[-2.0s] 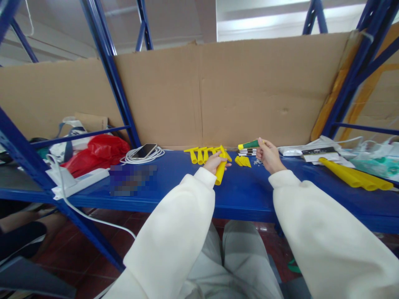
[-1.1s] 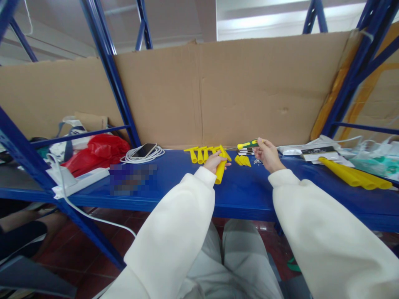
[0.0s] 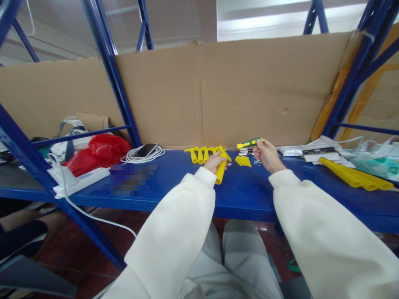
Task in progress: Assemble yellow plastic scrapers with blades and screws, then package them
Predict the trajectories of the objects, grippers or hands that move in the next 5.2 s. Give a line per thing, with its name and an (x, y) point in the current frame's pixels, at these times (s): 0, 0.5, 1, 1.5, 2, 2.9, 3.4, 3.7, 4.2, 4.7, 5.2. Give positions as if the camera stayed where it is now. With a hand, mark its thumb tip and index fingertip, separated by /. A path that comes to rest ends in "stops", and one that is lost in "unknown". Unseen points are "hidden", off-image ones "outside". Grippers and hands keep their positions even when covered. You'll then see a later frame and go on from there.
green and yellow screwdriver: (247, 145) (248, 145) (248, 144) (248, 145) (248, 145) (249, 148) (252, 148) (253, 147) (249, 151) (242, 158) (240, 160)
left hand: (226, 160)/(220, 150) (227, 160)/(221, 150) (227, 160)/(221, 150) (227, 160)/(221, 150) (227, 160)/(221, 151) (229, 161)/(221, 150) (229, 163)/(228, 152) (230, 161)/(225, 150) (226, 156)/(220, 146) (226, 158)/(221, 147) (225, 163)/(221, 150)
right hand: (254, 137)/(257, 142) (255, 136)/(258, 143) (255, 136)/(257, 143) (255, 135)/(260, 145) (256, 133)/(260, 145) (245, 144)/(249, 147) (243, 145)/(246, 148) (244, 144)/(247, 147) (240, 148)/(243, 151) (235, 161)/(236, 158) (235, 165)/(238, 162)

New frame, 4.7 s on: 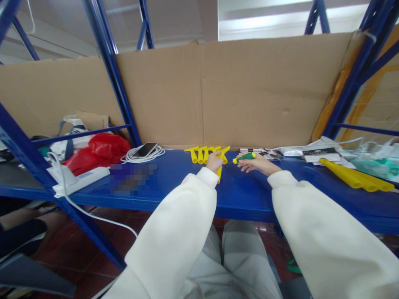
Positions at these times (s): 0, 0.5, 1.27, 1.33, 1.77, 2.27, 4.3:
green and yellow screwdriver: (243, 158) (241, 160) (243, 167) stops
black and white packaging card: hidden hidden hidden hidden (270, 154) (270, 153) (234, 145)
right hand: (236, 161)/(237, 158) (236, 165)/(238, 162) (242, 163)/(245, 163) (246, 160)/(248, 159) (260, 156)/(265, 154) (262, 152)/(265, 149) (240, 152)/(244, 150)

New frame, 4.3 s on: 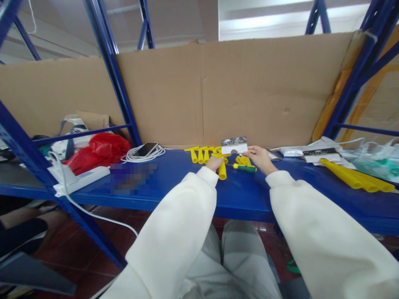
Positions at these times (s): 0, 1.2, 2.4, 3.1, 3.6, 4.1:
assembled yellow plastic scraper: (222, 166) (204, 150) (245, 169) (246, 170) (242, 171) (244, 168)
black and white packaging card: (234, 145) (232, 152) (230, 151) (228, 153) (227, 155) (225, 153)
left hand: (223, 159)/(224, 154) (213, 146)/(211, 147) (216, 143)/(221, 148) (226, 154)/(224, 151) stops
right hand: (240, 152)/(244, 150) (238, 151)/(244, 153) (237, 157)/(243, 153) (237, 159)/(240, 154) (237, 156)/(243, 156) (232, 167)/(232, 156)

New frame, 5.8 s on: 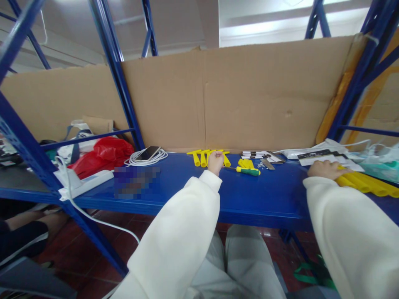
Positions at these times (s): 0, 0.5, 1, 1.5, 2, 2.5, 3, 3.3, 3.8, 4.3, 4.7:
yellow T-shaped scraper handle: (226, 159) (226, 159) (226, 159) (226, 159) (226, 159) (230, 154) (251, 152) (248, 164) (236, 164) (233, 165) (232, 166)
left hand: (225, 155)/(223, 153) (225, 160)/(226, 155) (226, 161)/(231, 160) (226, 169)/(227, 166) (231, 169)/(231, 163) (231, 158)/(234, 150) (238, 154)/(242, 159) (245, 162)/(235, 166) (232, 168)/(237, 159) (236, 167)/(234, 163) (236, 167)/(234, 164)
right hand: (319, 163)/(317, 162) (318, 164)/(323, 162) (307, 164)/(305, 163) (273, 139)/(268, 138) (256, 157)/(251, 158) (254, 159)/(249, 160) (268, 143)/(264, 147) (258, 150)/(258, 147) (245, 161)/(243, 157) (266, 160)/(270, 160) (263, 161)/(276, 163)

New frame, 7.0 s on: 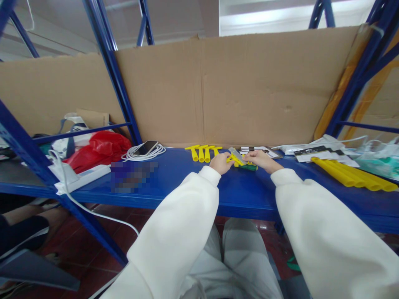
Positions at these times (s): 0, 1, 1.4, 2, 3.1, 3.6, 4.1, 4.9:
small yellow clamp plate: hidden hidden hidden hidden (248, 160) (254, 154) (262, 158) (245, 152)
left hand: (233, 161)/(232, 157) (233, 161)/(239, 154) (234, 162)/(240, 156) (237, 162)/(243, 155) (233, 163)/(239, 158) (233, 164)/(239, 157) (232, 162)/(232, 153) (233, 162)/(231, 159)
right hand: (241, 159)/(243, 161) (240, 159)/(242, 162) (240, 155)/(243, 159) (249, 150)/(248, 156) (249, 163)/(251, 165) (258, 153)/(258, 155) (253, 149)/(255, 153) (240, 147)/(246, 153)

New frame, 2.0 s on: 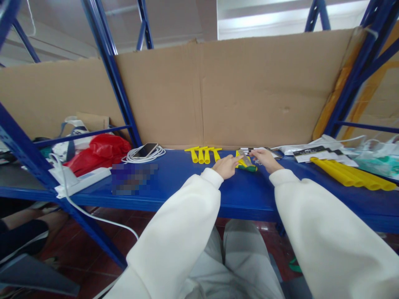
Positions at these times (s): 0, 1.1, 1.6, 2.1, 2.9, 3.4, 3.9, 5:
small yellow clamp plate: hidden (247, 161) (253, 155) (261, 159) (244, 153) (239, 158) stops
left hand: (236, 163)/(243, 156) (233, 165)/(239, 159) (233, 165)/(238, 158) (231, 163)/(232, 154) (232, 163)/(230, 160) (233, 163)/(232, 160) (234, 163)/(232, 160) (233, 161)/(237, 154)
right hand: (248, 152)/(248, 157) (249, 164)/(250, 166) (258, 154)/(257, 156) (252, 150)/(254, 154) (239, 148)/(245, 154) (234, 153)/(241, 158) (234, 153)/(242, 159) (239, 151)/(243, 151)

